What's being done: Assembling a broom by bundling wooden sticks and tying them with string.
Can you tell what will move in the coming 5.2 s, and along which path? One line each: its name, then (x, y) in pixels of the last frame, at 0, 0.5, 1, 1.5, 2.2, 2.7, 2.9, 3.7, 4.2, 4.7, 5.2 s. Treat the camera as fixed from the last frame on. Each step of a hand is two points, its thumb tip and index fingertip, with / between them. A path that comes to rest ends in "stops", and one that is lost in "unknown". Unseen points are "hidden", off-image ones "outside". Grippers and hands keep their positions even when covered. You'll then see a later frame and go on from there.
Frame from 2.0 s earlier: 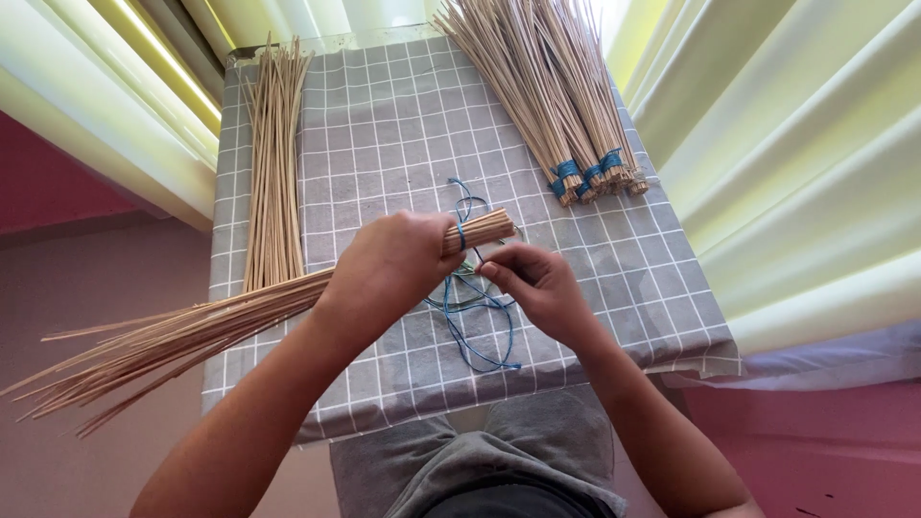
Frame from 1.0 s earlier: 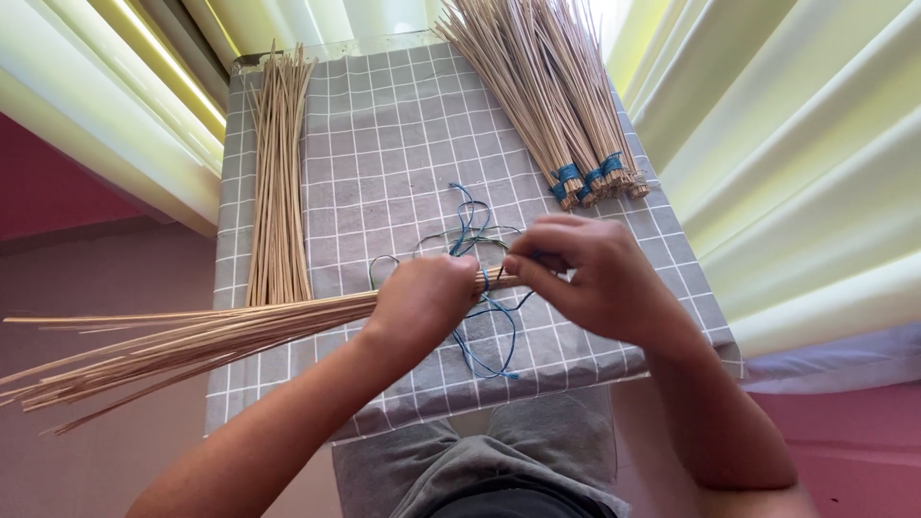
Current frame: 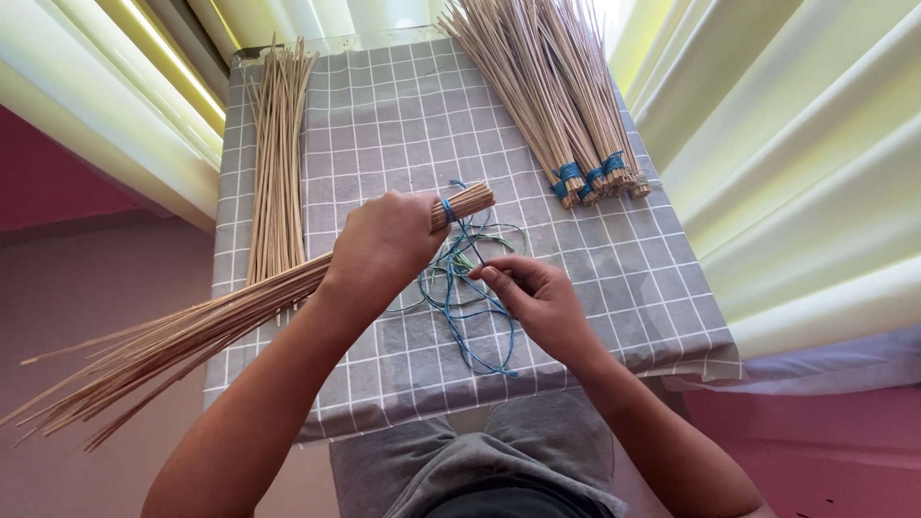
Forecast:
bundle of wooden sticks: (273, 296) (295, 319) (294, 326) (273, 307) (291, 335) (269, 306) (283, 322) (268, 308) (284, 321) (293, 332) (262, 299)
blue string: (453, 217) (486, 269) (491, 266) (448, 231) (489, 267) (450, 226) (479, 259) (450, 213) (477, 257) (493, 272) (449, 223)
left hand: (446, 227)/(430, 230) (469, 287)/(460, 282) (481, 287)/(469, 284) (435, 249)/(425, 249) (481, 293)/(470, 289) (436, 245)/(425, 245) (461, 280)/(455, 275) (442, 237)/(429, 242) (457, 279)/(448, 277) (474, 294)/(463, 285) (433, 241)/(419, 245)
right hand: (488, 273)/(478, 273) (493, 234)/(494, 247) (490, 242)/(486, 248) (484, 279)/(479, 275) (493, 252)/(485, 253) (490, 275)/(483, 277) (489, 239)/(488, 245) (485, 261)/(478, 262) (486, 220)/(486, 228) (496, 236)/(487, 249) (491, 284)/(485, 279)

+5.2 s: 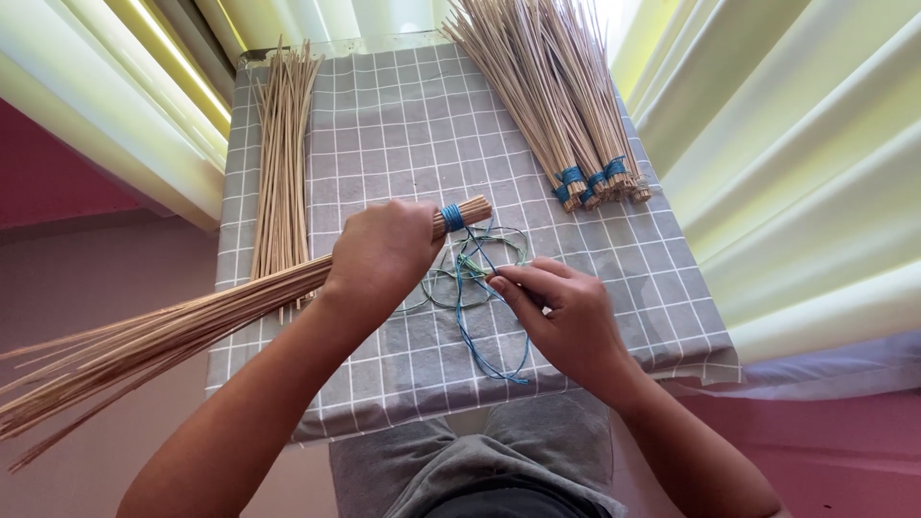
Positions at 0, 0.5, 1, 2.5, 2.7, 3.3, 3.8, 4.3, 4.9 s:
bundle of wooden sticks: (266, 294) (299, 330) (279, 306) (270, 316) (286, 326) (300, 351) (286, 324) (276, 330) (287, 341)
blue string: (453, 219) (507, 283) (463, 222) (456, 230) (481, 266) (520, 318) (481, 261) (476, 270) (485, 287)
left hand: (436, 237)/(422, 241) (483, 299)/(477, 292) (452, 248)/(438, 249) (439, 257)/(429, 254) (460, 291)/(450, 285) (497, 334)/(488, 327) (457, 286)/(449, 278) (449, 288)/(439, 285) (465, 303)/(457, 297)
right hand: (495, 279)/(489, 275) (503, 231)/(495, 242) (504, 280)/(495, 279) (514, 316)/(507, 312) (517, 280)/(514, 284) (521, 247)/(514, 267) (509, 293)/(496, 298) (515, 304)/(509, 304) (518, 305)/(528, 331)

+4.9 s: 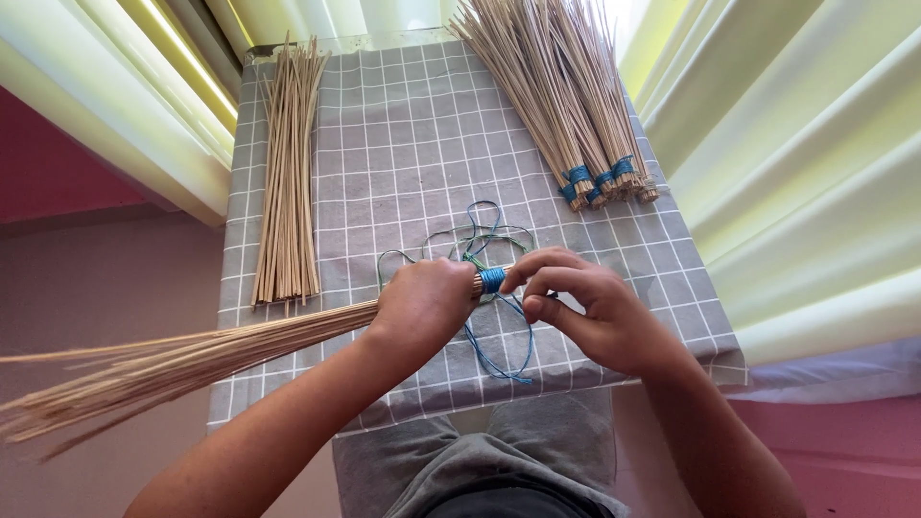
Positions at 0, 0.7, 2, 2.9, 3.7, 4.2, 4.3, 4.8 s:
bundle of wooden sticks: (295, 332) (298, 333) (265, 352) (372, 432) (371, 424) (360, 416) (359, 416) (340, 393)
blue string: (492, 281) (492, 291) (498, 287) (503, 302) (499, 284) (487, 279) (488, 283) (489, 311)
left hand: (471, 299)/(463, 293) (466, 303)/(454, 305) (482, 321)/(452, 326) (509, 347)/(460, 351) (506, 330)/(462, 325) (494, 326)/(453, 317) (494, 329)/(454, 321) (493, 353)/(457, 352)
right hand: (525, 299)/(534, 324) (519, 319)/(525, 336) (512, 308)/(502, 318) (527, 327)/(524, 332) (519, 312)/(518, 309) (501, 301)/(503, 295) (499, 305)/(501, 300) (495, 319)/(496, 319)

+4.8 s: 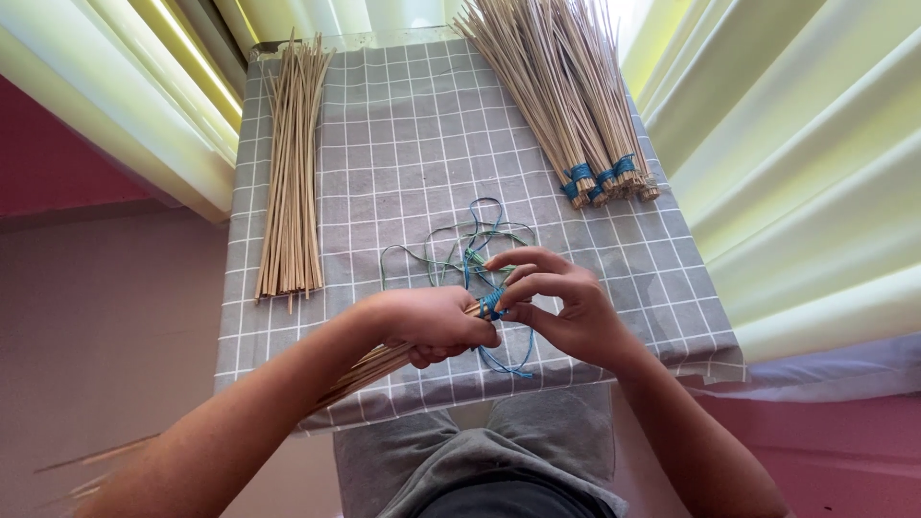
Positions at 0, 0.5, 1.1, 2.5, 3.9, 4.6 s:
bundle of wooden sticks: (343, 384) (346, 349) (340, 318) (322, 324) (337, 346) (336, 350)
blue string: (491, 304) (485, 308) (481, 285) (517, 275) stops
left hand: (494, 346)/(458, 345) (482, 354)/(447, 342) (490, 300)/(465, 314) (501, 273)/(501, 273) (508, 285)/(503, 284) (505, 293)/(503, 286)
right hand: (497, 312)/(498, 311) (499, 312)/(496, 312) (494, 291)/(490, 289) (521, 262)/(518, 261) (516, 269)/(514, 266) (516, 275)/(516, 270)

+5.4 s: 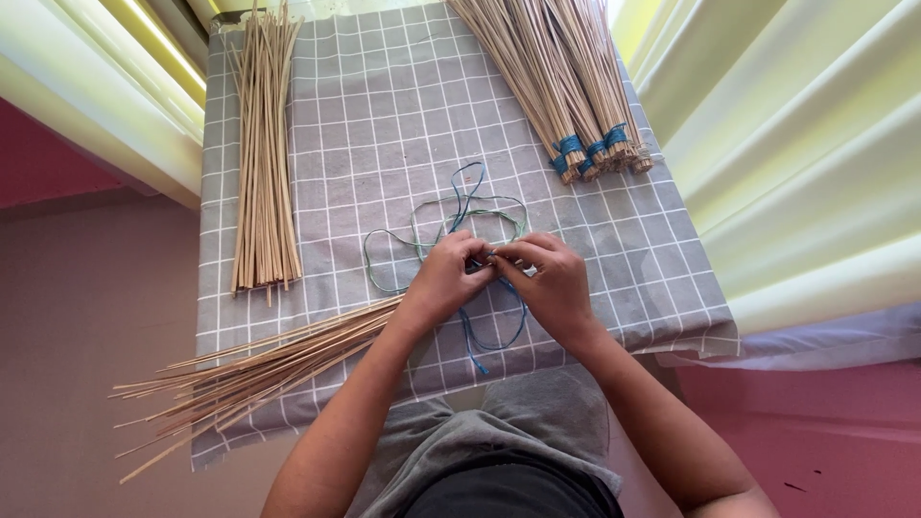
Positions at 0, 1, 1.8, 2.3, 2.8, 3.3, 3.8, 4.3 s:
left hand: (498, 275)/(494, 264) (501, 271)/(498, 265) (496, 258)/(490, 264) (494, 257)/(485, 262) (490, 262)/(508, 248) (489, 264)/(487, 260) (495, 263)/(486, 264) (500, 260)/(495, 258)
right hand: (494, 261)/(494, 254) (515, 256)/(512, 255) (514, 268)/(503, 266) (512, 276)/(500, 268) (511, 273)/(502, 271) (510, 274)/(503, 273) stops

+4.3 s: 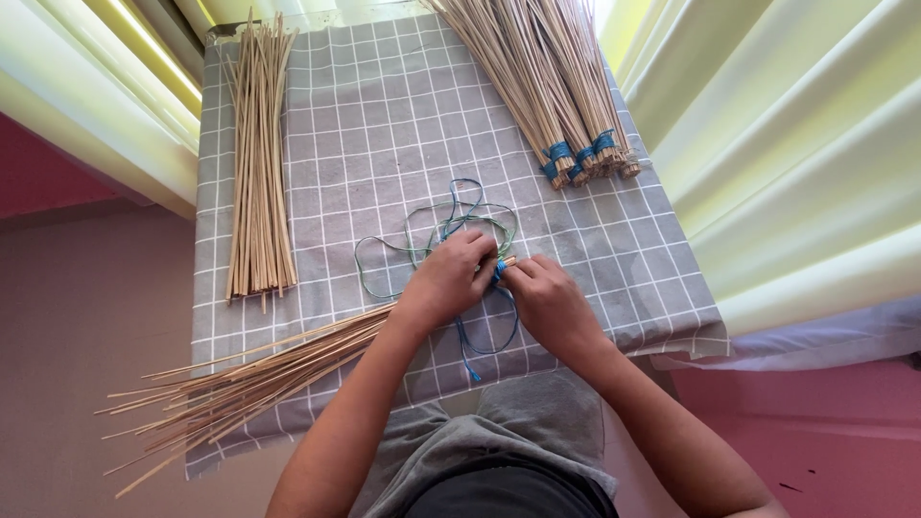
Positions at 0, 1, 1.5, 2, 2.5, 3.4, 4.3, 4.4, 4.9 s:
right hand: (505, 278)/(502, 279) (505, 259)/(502, 256) (509, 252)/(509, 252) (514, 255)/(515, 253) (506, 265)/(506, 262) (503, 266)/(507, 265) (498, 273)/(506, 272) (501, 270)/(512, 272) (504, 268)/(519, 267)

